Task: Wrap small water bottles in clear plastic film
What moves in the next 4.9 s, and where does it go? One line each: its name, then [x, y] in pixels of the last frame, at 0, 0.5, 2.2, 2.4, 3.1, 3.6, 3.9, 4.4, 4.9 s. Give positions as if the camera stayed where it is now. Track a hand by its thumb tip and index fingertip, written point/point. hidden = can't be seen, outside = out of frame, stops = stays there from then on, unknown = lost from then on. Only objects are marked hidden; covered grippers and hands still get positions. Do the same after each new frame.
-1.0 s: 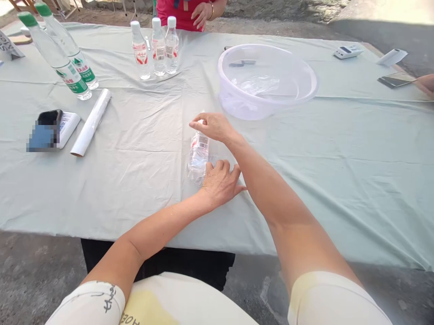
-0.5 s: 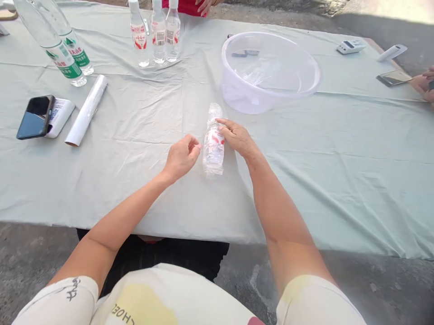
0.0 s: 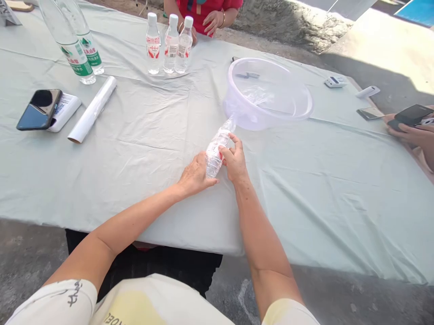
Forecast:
small water bottle with red label: [218, 150] [197, 152] [196, 79] [196, 79] hidden hidden hidden hidden hidden
sheet of clear plastic film: hidden hidden hidden hidden [180, 152] [184, 152] [189, 164] [178, 148] [191, 165]
left hand: [217, 181]/[209, 159] [185, 173]/[190, 149] [174, 141]/[174, 136] [174, 141]/[175, 137] [177, 147]/[182, 147] [174, 146]/[173, 147] [184, 163]/[186, 157] [166, 141]/[163, 144] [184, 157]/[187, 150]
right hand: [218, 145]/[225, 135] [232, 126]/[222, 126] unknown

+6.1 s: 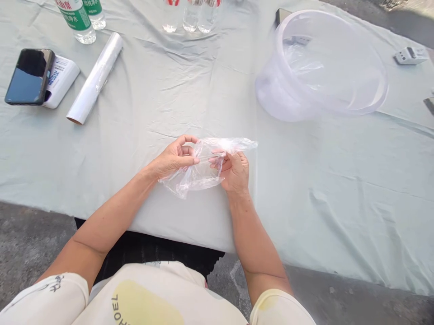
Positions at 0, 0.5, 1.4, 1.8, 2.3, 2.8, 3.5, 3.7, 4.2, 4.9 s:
sheet of clear plastic film: [205, 164] [188, 153] [206, 157] [213, 154] [213, 165] [210, 166] [207, 156] [206, 154] [203, 160] [220, 168]
left hand: [202, 161]/[199, 149] [169, 119]/[171, 133] [172, 141]/[176, 131] [188, 153]/[190, 141] [177, 176]/[183, 139] unknown
right hand: [226, 148]/[224, 156] [218, 152]/[222, 162] [249, 145]/[249, 150] [248, 147]/[246, 150] [260, 149]/[257, 152] [231, 143]/[235, 129] [203, 109]/[194, 100] [210, 142]/[206, 136] [229, 173]/[226, 162] [177, 196]/[177, 175]

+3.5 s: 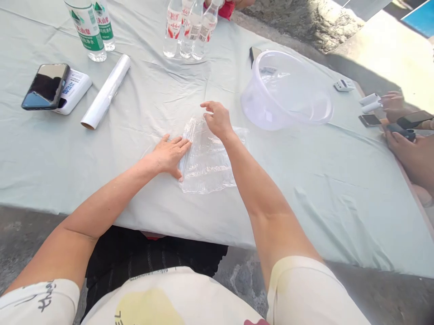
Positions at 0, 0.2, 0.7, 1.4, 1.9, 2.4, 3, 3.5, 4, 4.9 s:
small water bottle with red label: [205, 32] [205, 32] [205, 32] [205, 32] [205, 32] [205, 32] [205, 32] [210, 20] [206, 51] [195, 144]
sheet of clear plastic film: [209, 158] [208, 156] [206, 160] [221, 167] [211, 167] [208, 163] [212, 164] [199, 166] [203, 161] [212, 153]
left hand: [181, 180]/[194, 146] [181, 179]/[189, 144] [179, 180]/[187, 143] [198, 158]/[186, 139] [184, 169]/[184, 139] [174, 164]/[182, 137] [171, 177]/[184, 144] [173, 184]/[185, 143] [172, 178]/[183, 140] [168, 153]/[167, 150]
right hand: [204, 118]/[196, 111] [211, 145]/[207, 141] [230, 171]/[226, 162] [185, 194]/[183, 175] [191, 222]/[190, 201] [192, 220]/[191, 201] [229, 153]/[219, 151] [200, 34]/[212, 25] unknown

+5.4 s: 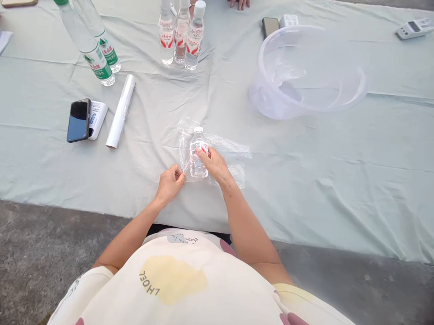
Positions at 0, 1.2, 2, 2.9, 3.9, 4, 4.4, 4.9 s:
small water bottle with red label: [198, 153] [191, 151] [196, 150] [194, 153] [194, 150] [197, 149] [199, 149] [214, 142]
sheet of clear plastic film: [217, 157] [215, 157] [218, 158] [216, 159] [214, 153] [215, 150] [217, 144] [228, 153]
left hand: [184, 175]/[182, 179] [182, 126]/[184, 125] [174, 134]/[170, 132] [173, 183]/[175, 187] [184, 182]/[188, 187] [184, 183]/[189, 188] [186, 182]/[188, 185] [215, 180]/[217, 184]
right hand: [196, 148]/[200, 157] [186, 168]/[202, 149] [192, 165]/[205, 146] [187, 162]/[202, 139] [213, 135]/[209, 127] [216, 129]/[212, 122] [207, 159]/[210, 156] [227, 182]/[223, 185]

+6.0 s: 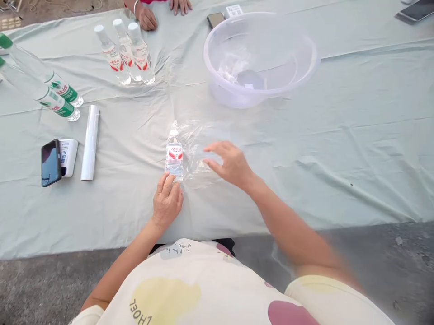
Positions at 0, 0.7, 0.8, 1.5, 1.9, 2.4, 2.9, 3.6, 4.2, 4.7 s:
small water bottle with red label: [174, 156] [191, 157] [192, 156] [191, 155] [199, 157] [206, 162] [219, 166] [229, 176] [237, 192] [160, 90]
sheet of clear plastic film: [197, 153] [211, 159] [211, 159] [209, 157] [211, 157] [211, 164] [217, 167] [230, 170] [240, 185] [174, 93]
left hand: [177, 189]/[182, 185] [196, 191]/[207, 190] [197, 192]/[208, 191] [195, 193]/[205, 190] [212, 195]/[217, 186] [217, 205]/[224, 193] [204, 217]/[211, 212] [223, 195]/[213, 177] [221, 199]/[216, 171] [185, 180]/[188, 167]
right hand: [206, 157]/[203, 150] [231, 191]/[226, 192] [240, 175]/[232, 176] [200, 123]/[199, 126] [212, 113]/[207, 110] [204, 137]/[205, 132] [224, 143]/[218, 140] [244, 150]/[241, 150] [282, 180]/[274, 179] [167, 68]/[172, 74]

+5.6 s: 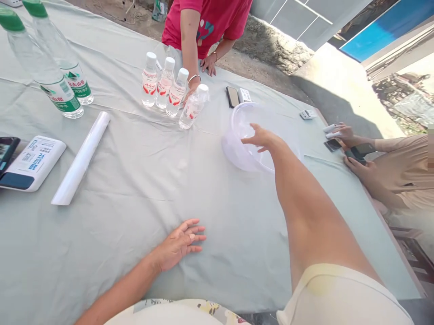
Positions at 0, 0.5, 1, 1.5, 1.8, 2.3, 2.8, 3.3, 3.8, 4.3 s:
sheet of clear plastic film: hidden [257, 207] [196, 232] [182, 241] [189, 257] [187, 233] [197, 236] [201, 237] [201, 237] [199, 242]
left hand: [196, 235]/[199, 222] [186, 220]/[203, 228] [174, 225]/[182, 219] [149, 236]/[152, 220] [164, 224]/[175, 238] [151, 226]/[144, 228] [164, 242]/[159, 228] [182, 224]/[170, 237] [167, 200]/[159, 197] [192, 267]/[192, 277]
right hand: [242, 135]/[248, 130] [231, 218]/[226, 215] [203, 255]/[189, 251] [196, 233]/[195, 231] [184, 245]/[182, 240] [215, 212]/[218, 212] [170, 248]/[169, 226] [169, 249]/[173, 222] [162, 259]/[171, 222] [165, 248]/[169, 219]

